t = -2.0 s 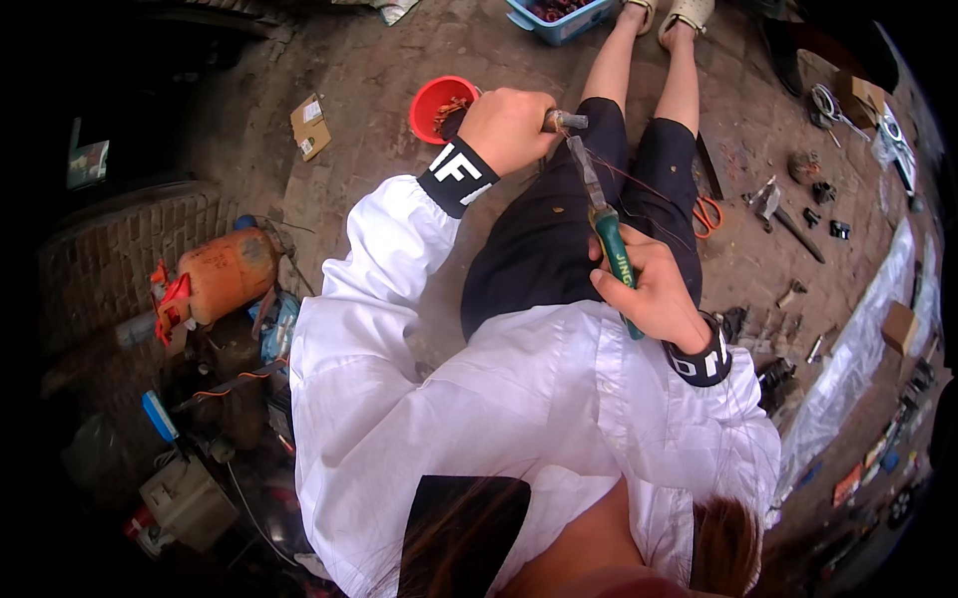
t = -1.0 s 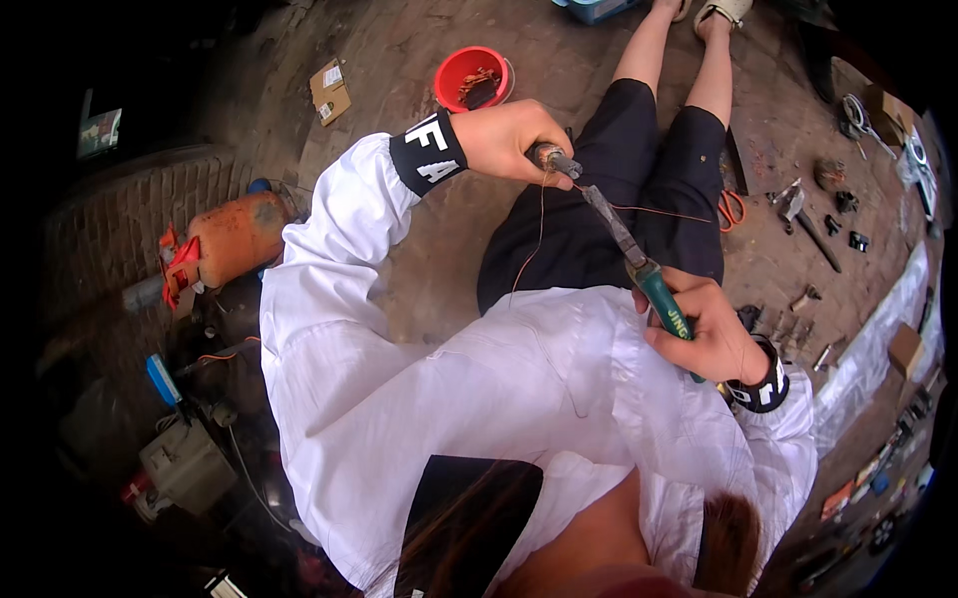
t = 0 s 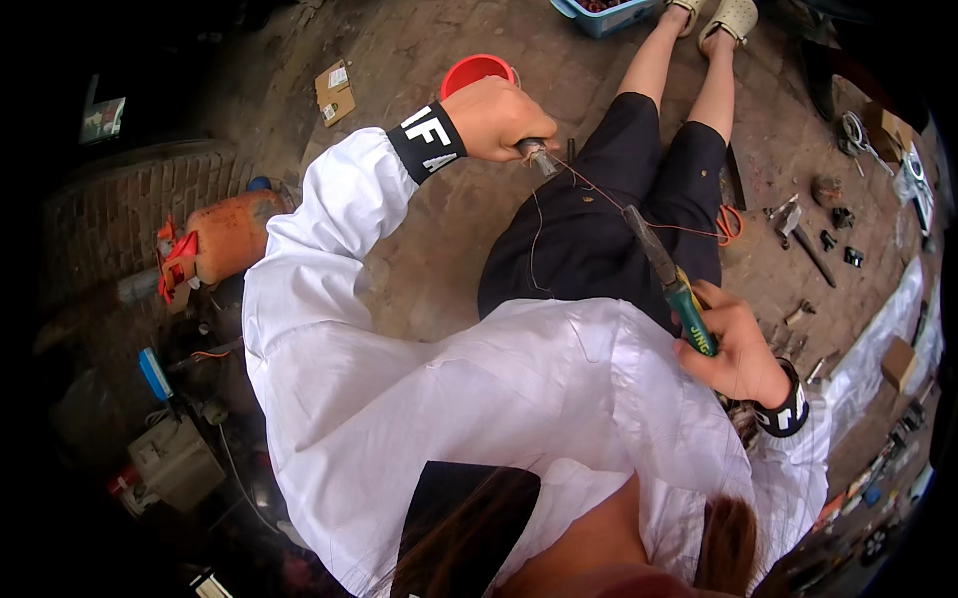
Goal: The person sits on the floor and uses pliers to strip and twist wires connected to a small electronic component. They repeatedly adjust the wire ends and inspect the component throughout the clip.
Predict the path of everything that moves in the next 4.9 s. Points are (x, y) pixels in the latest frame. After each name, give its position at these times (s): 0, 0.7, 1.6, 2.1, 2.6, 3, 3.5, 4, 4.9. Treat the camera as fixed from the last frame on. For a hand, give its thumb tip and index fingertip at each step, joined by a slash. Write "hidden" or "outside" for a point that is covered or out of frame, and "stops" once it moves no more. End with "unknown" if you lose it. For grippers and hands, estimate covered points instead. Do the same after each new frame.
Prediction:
green and yellow handled pliers: (677, 292) (671, 292) (688, 319) (694, 326) (718, 303) (675, 271) (646, 221) (639, 217) (623, 219)
small cylindrical electronic component with wire leads: (534, 151) (513, 120) (498, 113) (469, 90) (487, 102) (544, 74) (592, 137) (588, 142) (573, 133)
left hand: (540, 156)/(531, 135) (535, 104)/(500, 96) (509, 107)/(485, 98) (475, 97)/(470, 89) (484, 76)/(483, 72) (530, 60)/(535, 40) (574, 108)/(573, 95) (578, 109)/(573, 102) (581, 108)/(565, 101)
right hand: (682, 349)/(705, 342) (678, 358)/(701, 351) (697, 384)/(717, 377) (701, 387)/(718, 383) (707, 379)/(717, 369) (666, 342)/(652, 335) (643, 282)/(625, 291) (638, 275)/(616, 260) (628, 286)/(618, 280)

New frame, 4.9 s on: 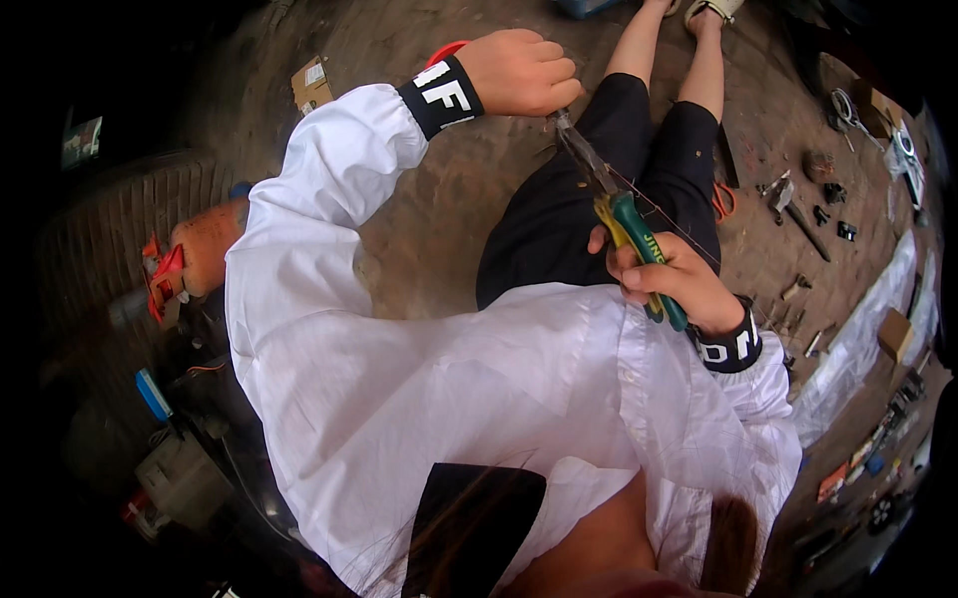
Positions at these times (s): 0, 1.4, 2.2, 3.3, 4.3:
green and yellow handled pliers: (617, 206) (612, 210) (617, 202) (637, 177) (779, 252)
small cylindrical electronic component with wire leads: (560, 118) (555, 129) (556, 123) (551, 75) (325, 109)
left hand: (567, 92)/(550, 85) (557, 94)/(553, 91) (559, 89)/(549, 86) (535, 80)/(544, 68) (343, 102)/(327, 115)
right hand: (625, 276)/(613, 270) (642, 238)/(596, 222) (631, 231)/(608, 223) (648, 240)/(637, 229) (754, 295)/(750, 281)

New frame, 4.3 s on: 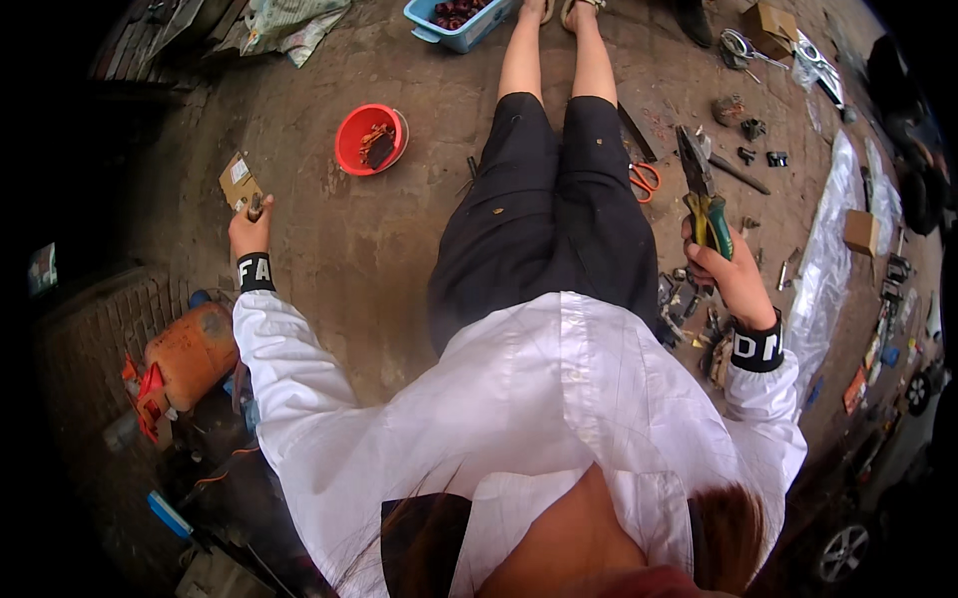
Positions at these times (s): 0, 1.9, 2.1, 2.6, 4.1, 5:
small cylindrical electronic component with wire leads: (254, 206) (591, 161) (611, 175) (587, 174) (625, 164) (666, 173)
left hand: (269, 195)/(258, 212) (609, 180)/(603, 181) (624, 193)/(623, 185) (599, 193)/(597, 173) (596, 197)/(599, 148) (578, 159)/(591, 186)
right hand: (694, 250)/(686, 239) (637, 294)/(646, 299) (702, 211)/(700, 204) (631, 187)/(630, 176) (631, 156)/(623, 138) (684, 148)/(666, 160)

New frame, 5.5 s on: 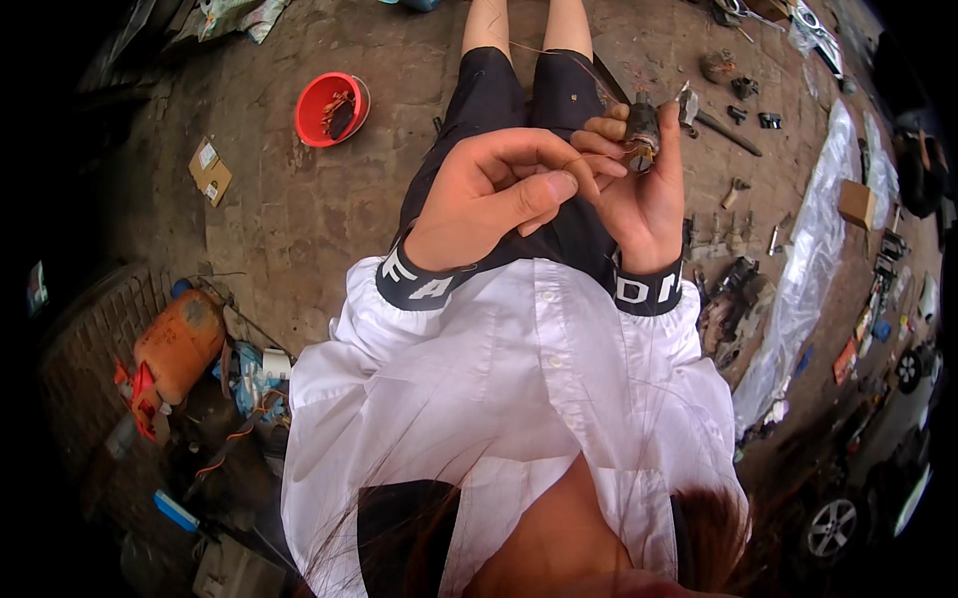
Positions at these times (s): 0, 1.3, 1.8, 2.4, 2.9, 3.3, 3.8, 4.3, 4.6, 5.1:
small cylindrical electronic component with wire leads: (642, 132) (653, 110) (650, 110) (578, 122) (584, 133) (584, 142) (577, 134) (580, 141) (577, 144) (583, 151)
left hand: (566, 174)/(580, 178) (552, 184)/(560, 180) (531, 162)/(536, 118) (575, 152)/(570, 108) (578, 165)/(576, 122) (575, 164)/(582, 125) (579, 165)/(569, 116) (578, 160)/(571, 122) (581, 174)/(568, 131) (589, 187)/(577, 141)
right hand: (671, 105)/(623, 111) (664, 113)/(647, 81) (625, 125)/(651, 94) (596, 143)/(607, 116) (609, 142)/(609, 124) (612, 138)/(609, 119) (603, 143)/(608, 130) (600, 148)/(615, 145) (603, 152)/(616, 153) (619, 157)/(625, 158)

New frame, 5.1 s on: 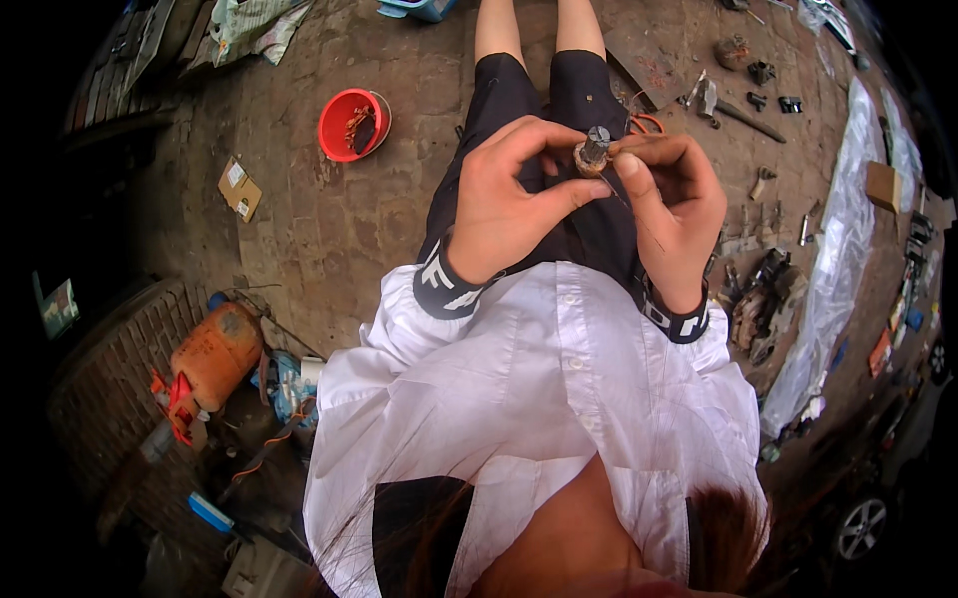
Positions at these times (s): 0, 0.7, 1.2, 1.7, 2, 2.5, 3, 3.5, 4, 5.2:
small cylindrical electronic component with wire leads: (591, 154) (590, 149) (563, 149) (553, 154) (536, 135) (593, 140) (709, 134) (725, 192) (716, 211) (716, 211)
left hand: (601, 190)/(584, 144) (577, 170)/(585, 137) (577, 175)/(569, 143) (580, 187)/(563, 147) (569, 163)/(557, 119) (531, 154)/(526, 125) (608, 159)/(617, 108) (571, 131)/(580, 107) (509, 122)/(513, 104) (663, 152)/(669, 142)
right hand: (627, 157)/(633, 158) (610, 161)/(617, 129) (605, 154)/(601, 130) (605, 168)/(594, 143) (603, 162)/(607, 120) (586, 120)/(572, 111) (627, 130)/(631, 103) (702, 191)/(709, 194) (634, 219)/(642, 213) (734, 144)/(728, 133)

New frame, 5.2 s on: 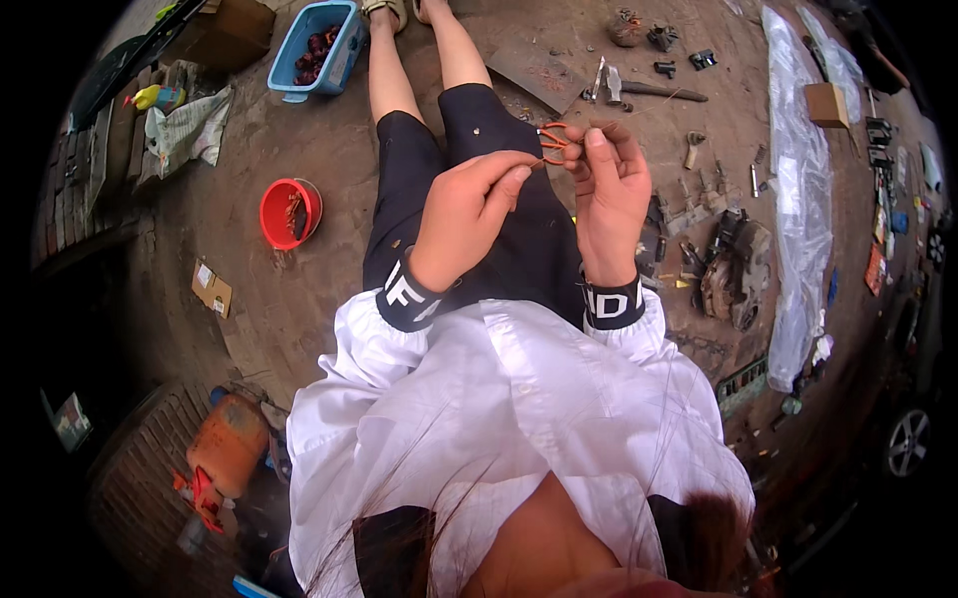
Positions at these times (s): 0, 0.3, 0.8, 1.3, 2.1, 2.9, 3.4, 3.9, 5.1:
green and yellow handled pliers: (604, 266) (604, 266) (604, 266) (604, 266) (604, 266) (581, 274) (616, 264) (610, 223) (610, 250)
loose piece of thin copper wire: (551, 161) (505, 181) (509, 168) (517, 180) (523, 137) (474, 116) (536, 148) (554, 194) (568, 215)
left hand: (522, 173)/(530, 159) (475, 204)/(483, 201) (479, 195)/(486, 190) (496, 193)/(506, 192) (493, 161)/(498, 167) (441, 154)/(443, 160) (511, 168)/(518, 172) (540, 195)/(542, 197) (560, 218)/(568, 229)
right hand: (599, 133)/(593, 122) (577, 132)/(559, 125) (536, 152)/(524, 138) (616, 125)/(596, 117) (662, 181)/(655, 182) (561, 279)/(572, 289) (616, 255)/(604, 257) (608, 260)/(601, 249) (613, 287)/(599, 280)

